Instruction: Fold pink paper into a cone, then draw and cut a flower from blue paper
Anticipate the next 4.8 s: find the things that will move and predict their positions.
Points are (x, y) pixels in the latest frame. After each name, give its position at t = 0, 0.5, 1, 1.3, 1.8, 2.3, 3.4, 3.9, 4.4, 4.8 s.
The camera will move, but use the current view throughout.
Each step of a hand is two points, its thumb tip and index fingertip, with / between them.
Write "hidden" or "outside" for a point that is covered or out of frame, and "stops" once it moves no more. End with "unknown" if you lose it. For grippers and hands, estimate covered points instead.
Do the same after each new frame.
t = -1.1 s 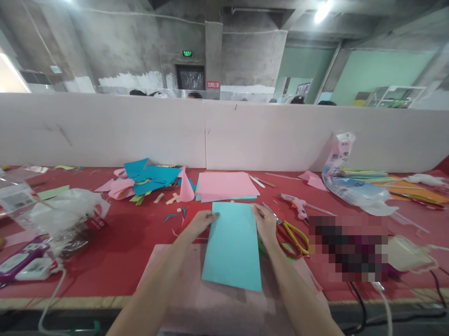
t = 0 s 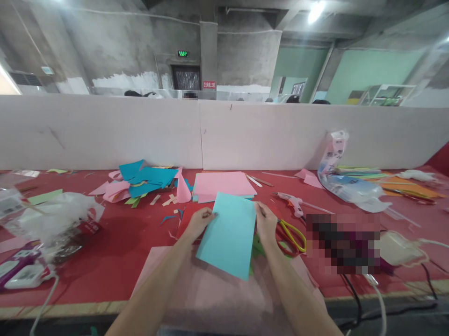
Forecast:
light blue paper sheet: (229, 233) (231, 228) (235, 223) (234, 222) (236, 219) (236, 220) (237, 225) (233, 235) (228, 217) (219, 200)
left hand: (216, 214)/(213, 218) (216, 213)/(212, 220) (219, 218)/(215, 220) (216, 214)/(211, 220) (215, 214)/(211, 218) (214, 213)/(211, 219) (216, 220)/(210, 225) (220, 219)/(219, 228) (211, 209)/(207, 219) (206, 204)/(206, 210)
right hand: (257, 205)/(253, 204) (261, 205)/(258, 203) (266, 203)/(261, 203) (265, 204)/(261, 204) (267, 204)/(264, 208) (268, 202)/(265, 205) (268, 203)/(264, 202) (258, 205)/(255, 204) (250, 206)/(245, 206) (241, 212)/(241, 218)

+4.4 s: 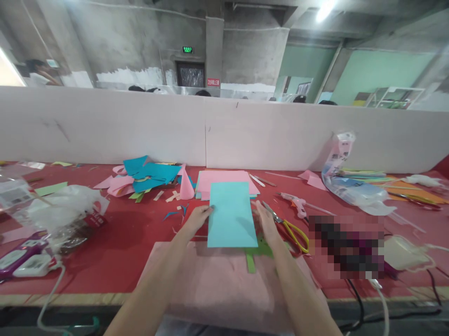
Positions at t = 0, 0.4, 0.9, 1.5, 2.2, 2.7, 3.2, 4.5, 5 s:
light blue paper sheet: (232, 215) (223, 198) (225, 194) (227, 193) (228, 195) (228, 196) (231, 211) stops
left hand: (215, 207)/(210, 216) (210, 202)/(209, 207) (219, 209)/(219, 214) (217, 205)/(219, 211) (221, 209)/(222, 208) (210, 206)/(211, 206) (205, 208)/(202, 199) (218, 221)/(219, 210) (217, 221)/(219, 210)
right hand: (254, 205)/(249, 205) (245, 211)/(244, 217) (242, 212)/(241, 211) (242, 213)/(243, 215) (239, 217)/(239, 222) (251, 210)/(252, 202) (255, 215)/(255, 202) (270, 181)/(268, 182) (268, 182)/(269, 182)

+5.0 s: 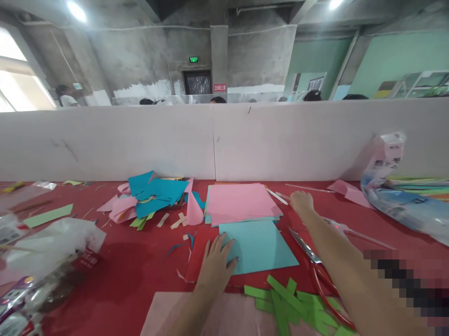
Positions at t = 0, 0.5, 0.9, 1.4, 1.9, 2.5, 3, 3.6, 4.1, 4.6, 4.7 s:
light blue paper sheet: (256, 245) (256, 245) (256, 245) (258, 256) (257, 259) (258, 263) stops
pink pencil: (285, 197) (264, 234) (266, 266) (276, 278) (278, 287) (279, 286) (316, 285) (258, 268) (257, 269) stops
pile of green paper strips: (291, 306) (291, 306) (291, 306) (291, 306) (291, 306) (291, 306) (296, 332) (316, 335) stops
left hand: (233, 258)/(234, 241) (242, 274)/(244, 256) (234, 274)/(240, 273) (229, 286)/(241, 275) (236, 298)/(242, 269) (258, 316)/(257, 292) (257, 315)/(251, 284) (237, 306)/(233, 283) (219, 303)/(222, 280) (219, 306)/(220, 277) (223, 311)/(226, 286)
right hand: (293, 199)/(293, 199) (262, 233)/(253, 227) (279, 277)/(256, 260) (286, 284)/(263, 271) (287, 293)/(264, 275) (277, 292)/(269, 273) (295, 263)/(281, 264) (243, 257)/(242, 266) (241, 258)/(242, 268) stops

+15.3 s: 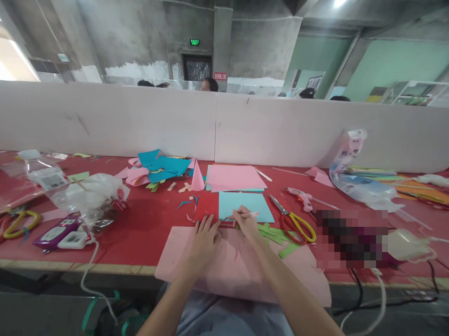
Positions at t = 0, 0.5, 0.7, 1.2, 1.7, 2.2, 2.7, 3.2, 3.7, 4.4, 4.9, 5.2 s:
pink pencil: (246, 215) (247, 214) (246, 214) (247, 214) (248, 214) (249, 214) (253, 213) stops
right hand: (234, 209)/(239, 217) (234, 210)/(238, 218) (234, 209)/(238, 217) (236, 209)/(240, 217) (239, 208)/(242, 216) (238, 208)/(242, 216) (243, 208)/(245, 216) (243, 207)/(247, 215) (241, 208)/(245, 216) (243, 207)/(247, 216) stops

